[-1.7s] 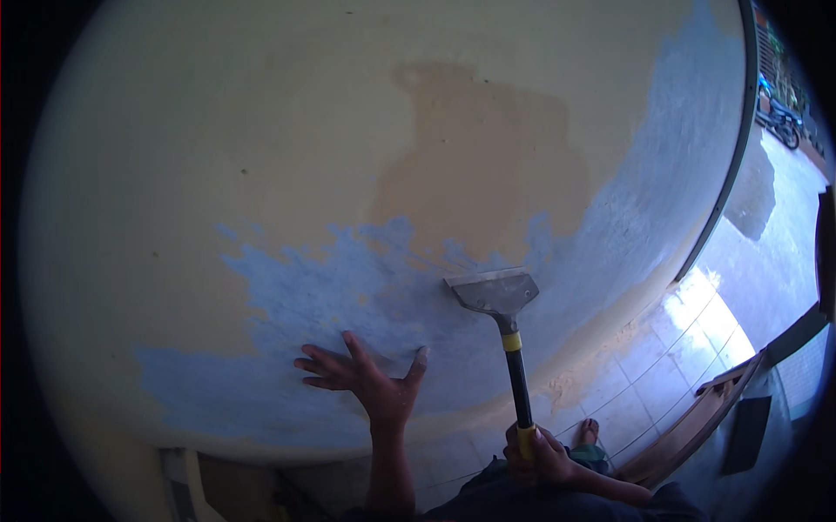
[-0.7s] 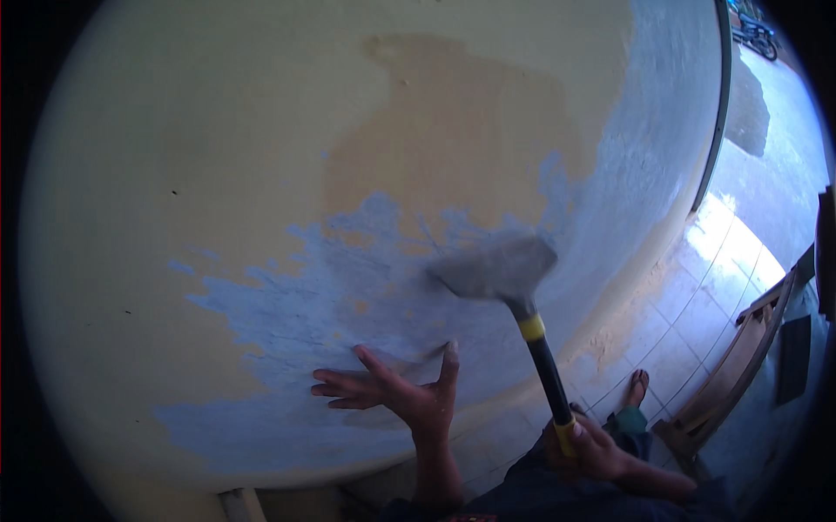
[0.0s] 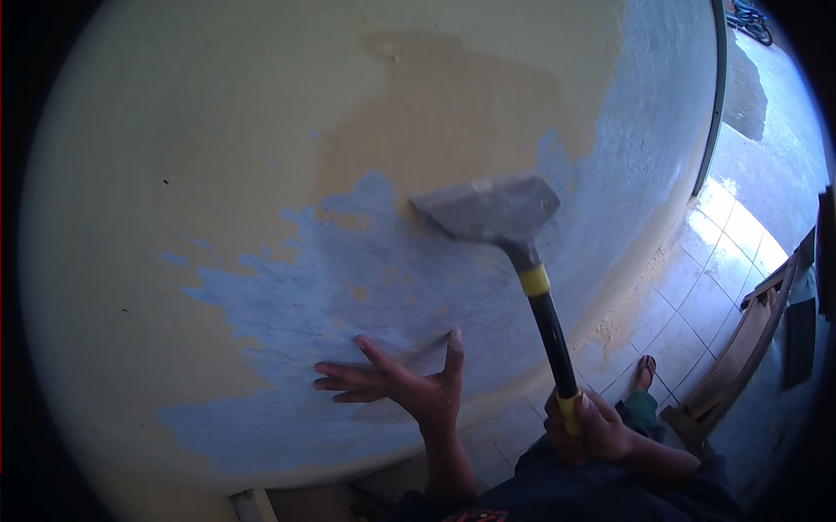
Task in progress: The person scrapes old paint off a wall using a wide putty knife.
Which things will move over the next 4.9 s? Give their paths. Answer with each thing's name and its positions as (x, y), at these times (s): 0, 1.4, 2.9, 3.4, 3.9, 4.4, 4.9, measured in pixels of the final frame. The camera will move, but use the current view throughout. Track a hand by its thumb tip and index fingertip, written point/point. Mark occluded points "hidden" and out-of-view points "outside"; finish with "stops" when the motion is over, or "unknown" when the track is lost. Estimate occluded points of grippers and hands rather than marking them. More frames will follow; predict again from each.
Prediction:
wide scraper with black and yellow handle: (530, 271) (534, 259) (578, 252) (537, 175) (581, 237) (537, 276) (538, 303)
right hand: (589, 394)/(560, 424) (596, 387)/(567, 422) (629, 347)/(609, 385) (650, 320)/(639, 367) (656, 330)/(654, 365) (620, 350)/(618, 371) (615, 364)/(614, 385)

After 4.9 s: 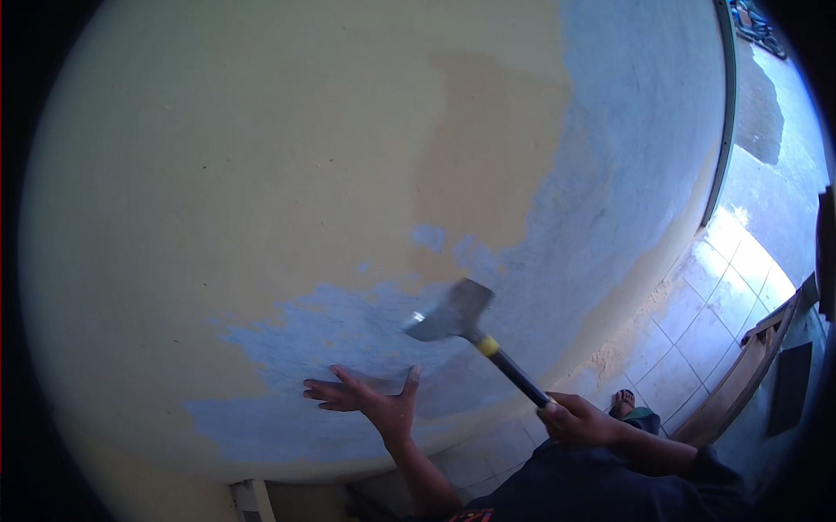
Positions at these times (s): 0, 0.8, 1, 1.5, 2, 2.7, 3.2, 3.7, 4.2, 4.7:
wide scraper with black and yellow handle: (483, 342) (539, 343) (522, 343) (500, 346) (493, 352) (480, 351) (480, 339) (488, 354) (463, 341) (459, 339)
right hand: (545, 402)/(546, 420) (570, 406)/(582, 379) (554, 410)/(564, 385) (534, 413)/(540, 393) (529, 413)/(536, 393) (529, 414)/(537, 392) (528, 413)/(537, 392) (529, 412)/(536, 392) (521, 409)/(528, 387) (514, 411)/(522, 389)

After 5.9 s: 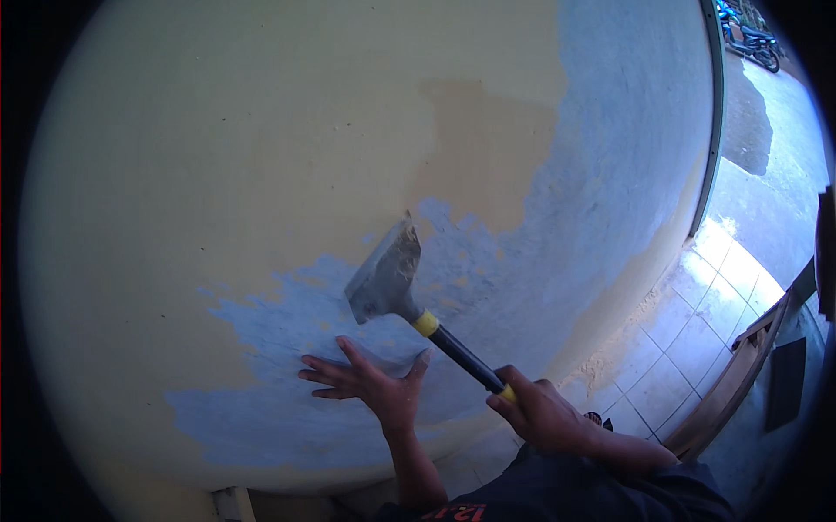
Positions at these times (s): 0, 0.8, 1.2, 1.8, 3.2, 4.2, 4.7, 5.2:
wide scraper with black and yellow handle: (422, 320) (468, 328) (439, 335) (430, 346) (390, 327) (394, 308) (392, 326) (393, 318)
left hand: (429, 356)/(337, 341) (432, 355)/(342, 341) (435, 355)/(343, 341) (428, 369)/(327, 361) unknown
right hand: (498, 407)/(505, 387) (520, 402)/(528, 385) (505, 412)/(513, 393) (490, 413)/(499, 394) (463, 427)/(479, 410) (452, 424)/(470, 408) (441, 434)/(455, 419) (443, 429)/(461, 411)

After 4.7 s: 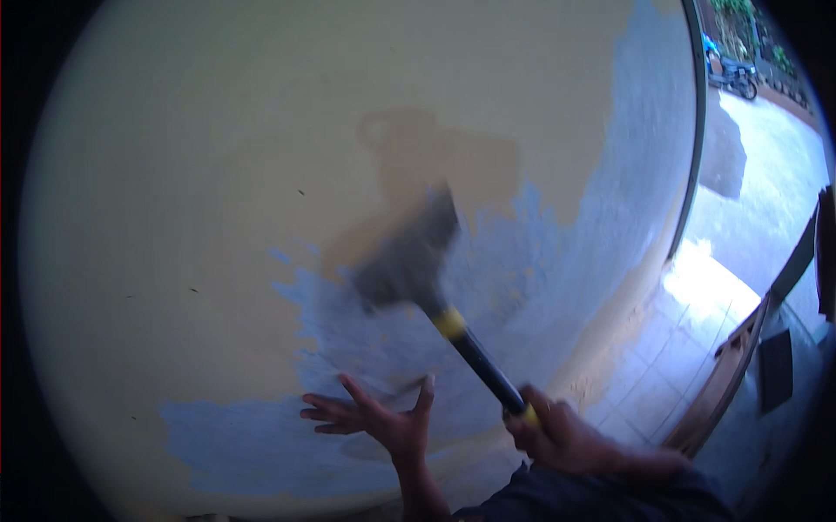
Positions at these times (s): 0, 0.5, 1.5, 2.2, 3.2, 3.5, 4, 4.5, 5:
wide scraper with black and yellow handle: (445, 318) (444, 311) (439, 333) (520, 309) (460, 356) (465, 306) (470, 329) (650, 307) (571, 295)
right hand: (506, 427)/(512, 414) (507, 422)/(517, 405) (494, 438)/(501, 430) (551, 400)/(544, 392) (534, 421)/(535, 423) (536, 408)/(534, 411) (520, 419)/(518, 425) (651, 418)/(618, 406) (622, 356)/(601, 391)

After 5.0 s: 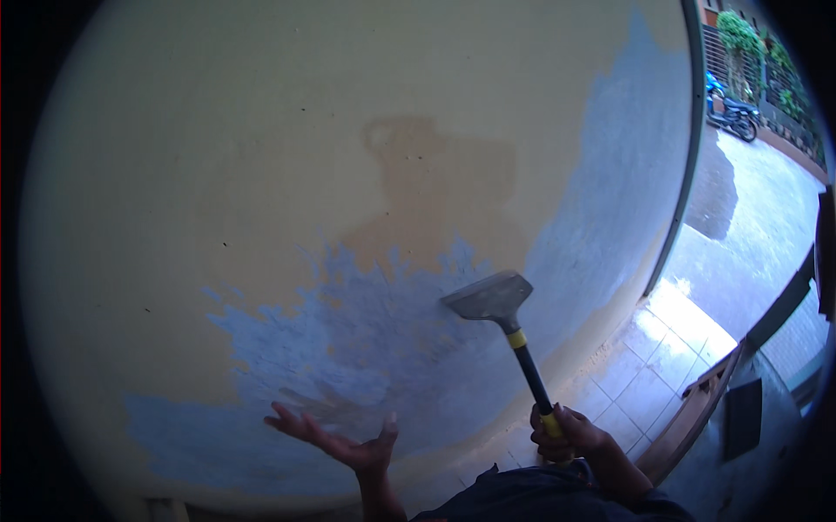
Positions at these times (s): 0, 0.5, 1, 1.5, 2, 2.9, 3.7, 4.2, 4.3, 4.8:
wide scraper with black and yellow handle: (515, 334) (509, 312) (521, 305) (505, 303) (495, 299) (508, 322) (479, 266) (539, 338) (555, 340) (525, 325)
left hand: (393, 418)/(298, 415) (400, 385)/(307, 378) unknown
right hand: (561, 401)/(536, 431) (582, 383)/(565, 419) (579, 379)/(565, 417) (572, 379)/(561, 420) (569, 375)/(567, 413) (567, 387)/(555, 424) (558, 364)/(546, 405) (581, 388)/(578, 418) (587, 390)/(582, 418) (579, 379)/(569, 410)

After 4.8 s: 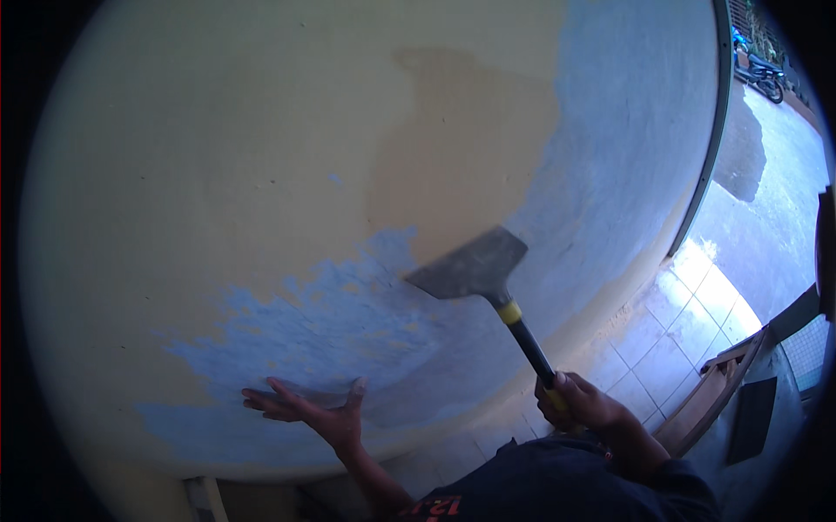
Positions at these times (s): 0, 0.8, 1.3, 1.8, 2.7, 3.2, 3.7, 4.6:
wide scraper with black and yellow handle: (507, 308) (546, 312) (536, 292) (525, 287) (532, 302) (534, 279) (545, 284) (520, 307)
right hand: (564, 379)/(551, 410) (587, 365)/(574, 398) (593, 358)/(585, 391) (587, 345)/(585, 377) (583, 361)/(577, 392) (586, 349)/(575, 382) (596, 350)/(589, 383) (577, 385)/(557, 406)

